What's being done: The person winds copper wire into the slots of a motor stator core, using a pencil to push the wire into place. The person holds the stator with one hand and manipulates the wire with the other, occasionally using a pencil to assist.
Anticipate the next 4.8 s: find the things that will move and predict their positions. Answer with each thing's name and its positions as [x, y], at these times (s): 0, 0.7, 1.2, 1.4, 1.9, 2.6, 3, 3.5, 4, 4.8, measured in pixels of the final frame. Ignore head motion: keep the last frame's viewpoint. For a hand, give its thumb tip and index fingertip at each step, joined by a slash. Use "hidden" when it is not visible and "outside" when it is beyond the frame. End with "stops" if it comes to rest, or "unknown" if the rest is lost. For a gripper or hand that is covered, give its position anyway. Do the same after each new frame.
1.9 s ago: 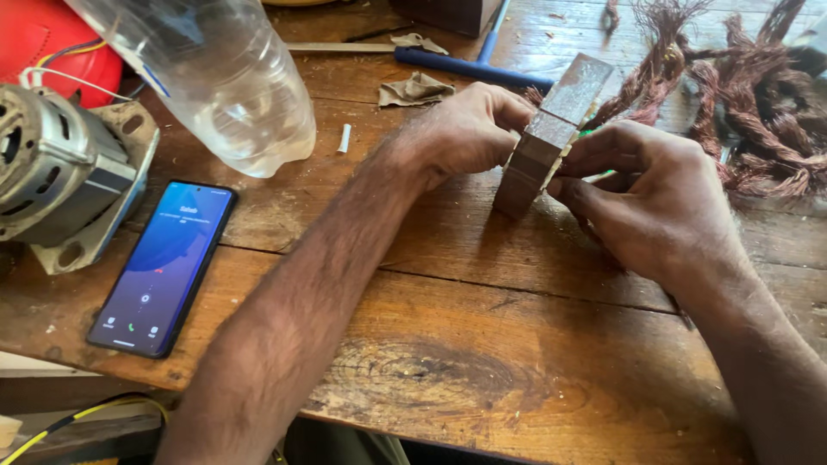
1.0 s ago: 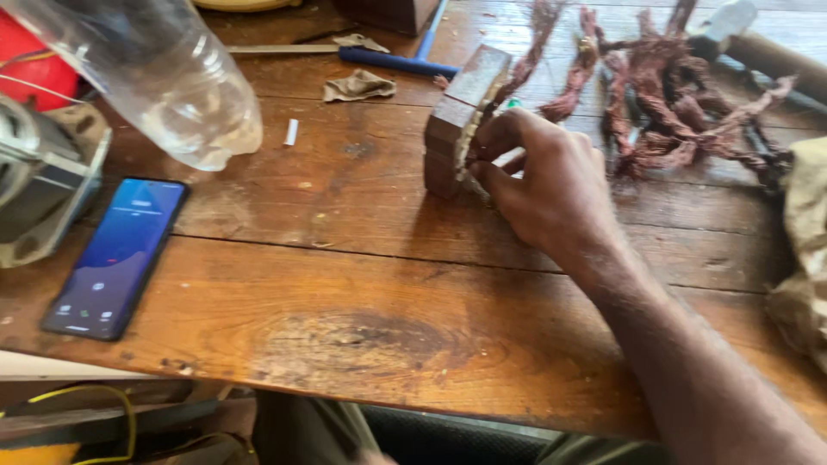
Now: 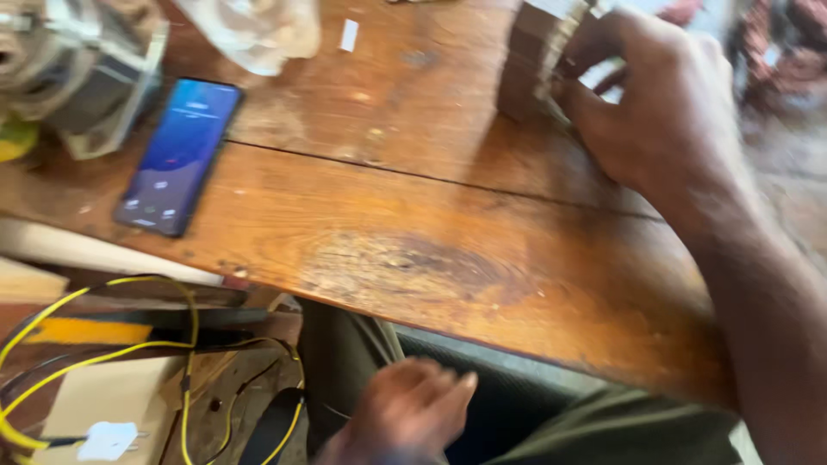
metal motor stator core: [540, 54] [548, 29] [551, 25] [551, 28] [564, 29] [527, 29] [534, 25] [545, 19] stops
left hand: [456, 397]/[459, 384] [189, 226]/[121, 234] [222, 225]/[132, 207] [222, 232]/[143, 210] [234, 225]/[166, 208] [518, 57]/[518, 37] [524, 73]/[525, 47] [539, 72]/[550, 20] [545, 69]/[547, 47] [541, 69]/[549, 44]

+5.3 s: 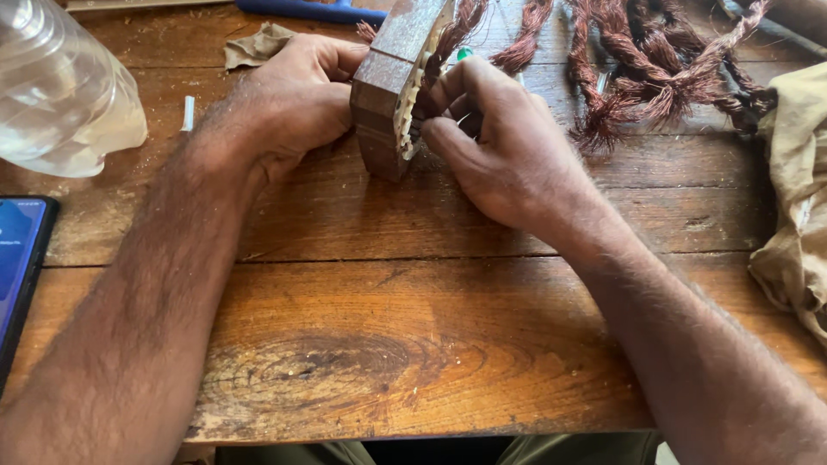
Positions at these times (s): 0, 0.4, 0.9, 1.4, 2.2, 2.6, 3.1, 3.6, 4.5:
copper wire coil bundle: [456, 31] [454, 34] [449, 38] [462, 22] [450, 22] [453, 24] [454, 27] [491, 51] [491, 46]
left hand: [406, 111]/[417, 90] [396, 129]/[410, 97] [405, 111]/[410, 91] [356, 120]/[397, 96] [338, 107]/[358, 106] [353, 129]/[370, 122] [357, 120]/[368, 111] [375, 142]/[380, 125] [375, 132]/[395, 104]
right hand: [431, 126]/[442, 116] [430, 124]/[430, 119] [438, 135]/[439, 121] [430, 133]/[424, 112] [425, 140]/[421, 130] [426, 153]/[418, 129] [427, 150]/[425, 136] [430, 170]/[436, 155] [415, 148]/[404, 136]

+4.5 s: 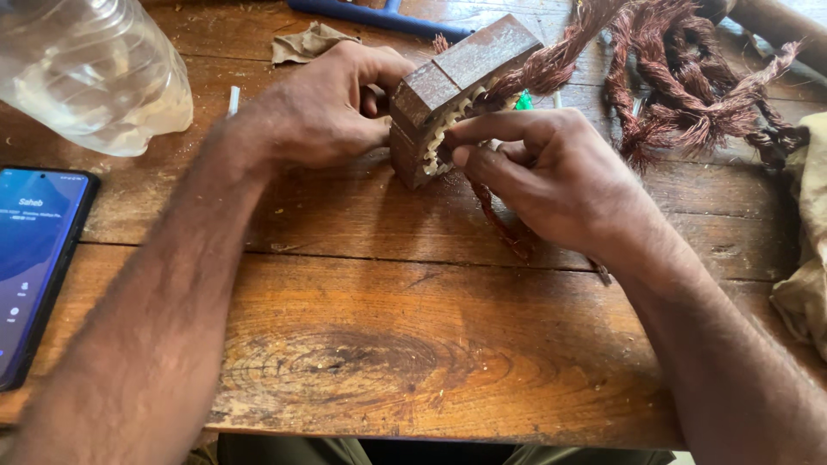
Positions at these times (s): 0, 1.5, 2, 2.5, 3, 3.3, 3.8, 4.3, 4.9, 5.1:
left hand: [417, 137]/[439, 112] [430, 127]/[454, 114] [440, 143]/[451, 119] [414, 134]/[439, 109] [394, 101]/[426, 82] [420, 136]/[436, 102] [429, 137]/[439, 104] [415, 132]/[425, 116] [400, 130]/[415, 113] [401, 128]/[420, 113]
right hand: [460, 156]/[447, 144] [468, 165]/[480, 157] [472, 156]/[477, 155] [473, 184]/[478, 152] [472, 170]/[474, 152] [470, 167]/[477, 148] [465, 173]/[466, 145] [472, 175]/[470, 153] [474, 170]/[490, 165] [470, 175]/[478, 159]

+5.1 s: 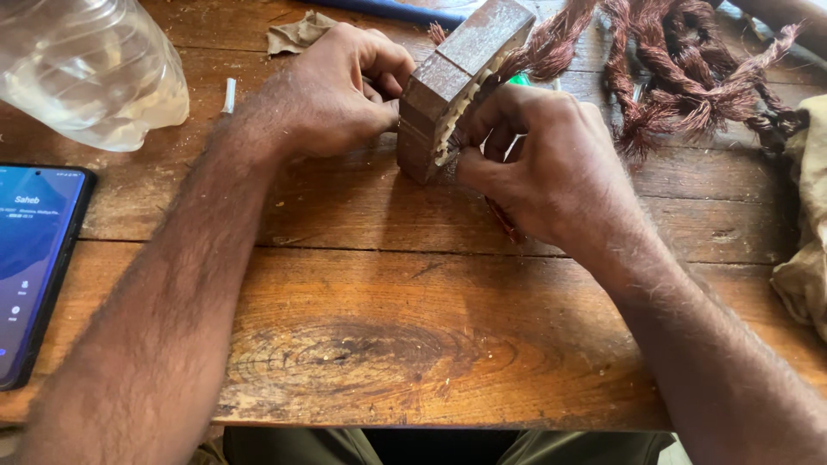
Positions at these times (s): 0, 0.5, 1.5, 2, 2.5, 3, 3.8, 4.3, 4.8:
metal motor stator core: [459, 88] [458, 89] [452, 87] [451, 88] [446, 90] [447, 92] [417, 101] [412, 91] [440, 90]
copper wire coil bundle: [543, 45] [538, 42] [538, 45] [534, 43] [527, 39] [519, 45] [500, 46] [513, 43] [528, 49]
left hand: [400, 117]/[418, 101] [397, 117]/[424, 86] [417, 120]/[443, 81] [405, 126]/[443, 94] [394, 124]/[438, 98] [392, 124]/[418, 106] [367, 148]/[393, 114] [384, 150]/[394, 123] [390, 112]/[416, 76]
right hand: [470, 163]/[478, 147] [477, 156]/[481, 149] [471, 146]/[463, 134] [464, 165]/[453, 135] [467, 150]/[459, 128] [476, 147]/[470, 141] [458, 162]/[471, 139] [460, 161]/[460, 137] [486, 141]/[475, 129]

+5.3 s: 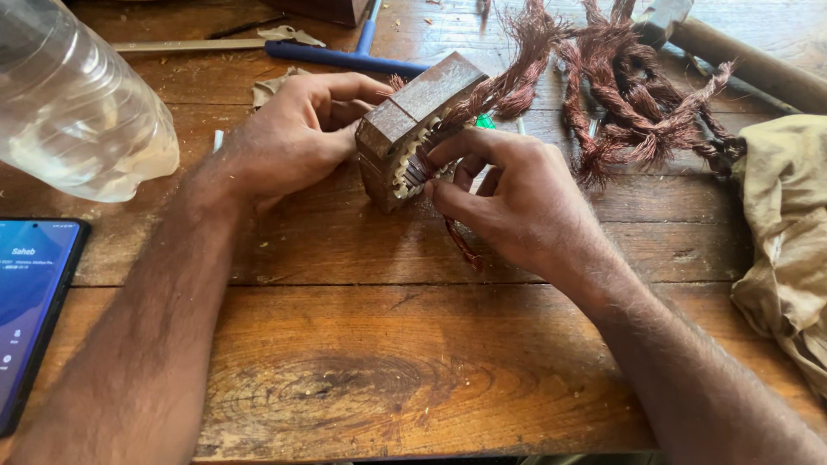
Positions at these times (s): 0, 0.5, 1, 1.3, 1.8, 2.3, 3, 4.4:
left hand: [378, 145]/[402, 107] [349, 157]/[387, 114] [394, 163]/[403, 148] [394, 168]/[408, 144] [399, 162]/[405, 144] [405, 157]/[406, 137] [412, 135]/[414, 133] [404, 165]/[422, 128]
right hand: [436, 192]/[435, 170] [439, 194]/[440, 177] [429, 186]/[437, 176] [428, 182]/[436, 175] [436, 178]/[436, 174] [428, 177]/[437, 179] [430, 198]/[431, 165] [443, 187]/[439, 181]

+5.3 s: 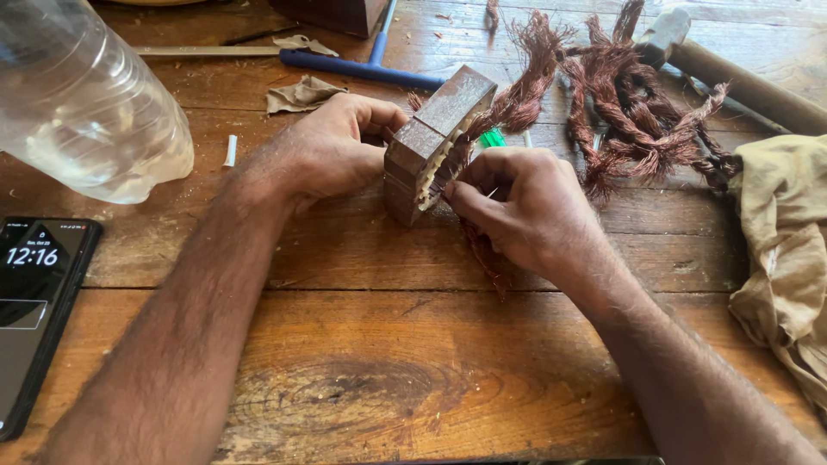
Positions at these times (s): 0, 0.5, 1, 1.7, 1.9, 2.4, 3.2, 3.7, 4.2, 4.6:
left hand: [422, 170]/[425, 150] [415, 165]/[419, 153] [387, 173]/[414, 151] [398, 172]/[403, 137] [403, 167]/[419, 113] [421, 178]/[436, 148] [429, 171]/[431, 151] [425, 175]/[432, 151] [402, 173]/[418, 149] [389, 171]/[410, 156]
right hand: [455, 189]/[469, 204] [453, 196]/[466, 204] [455, 202]/[462, 196] [451, 195]/[455, 187] [453, 189]/[459, 186] [450, 193]/[457, 187] [452, 195]/[455, 186] [450, 199]/[450, 186] [456, 205]/[453, 191] [459, 203]/[457, 191]

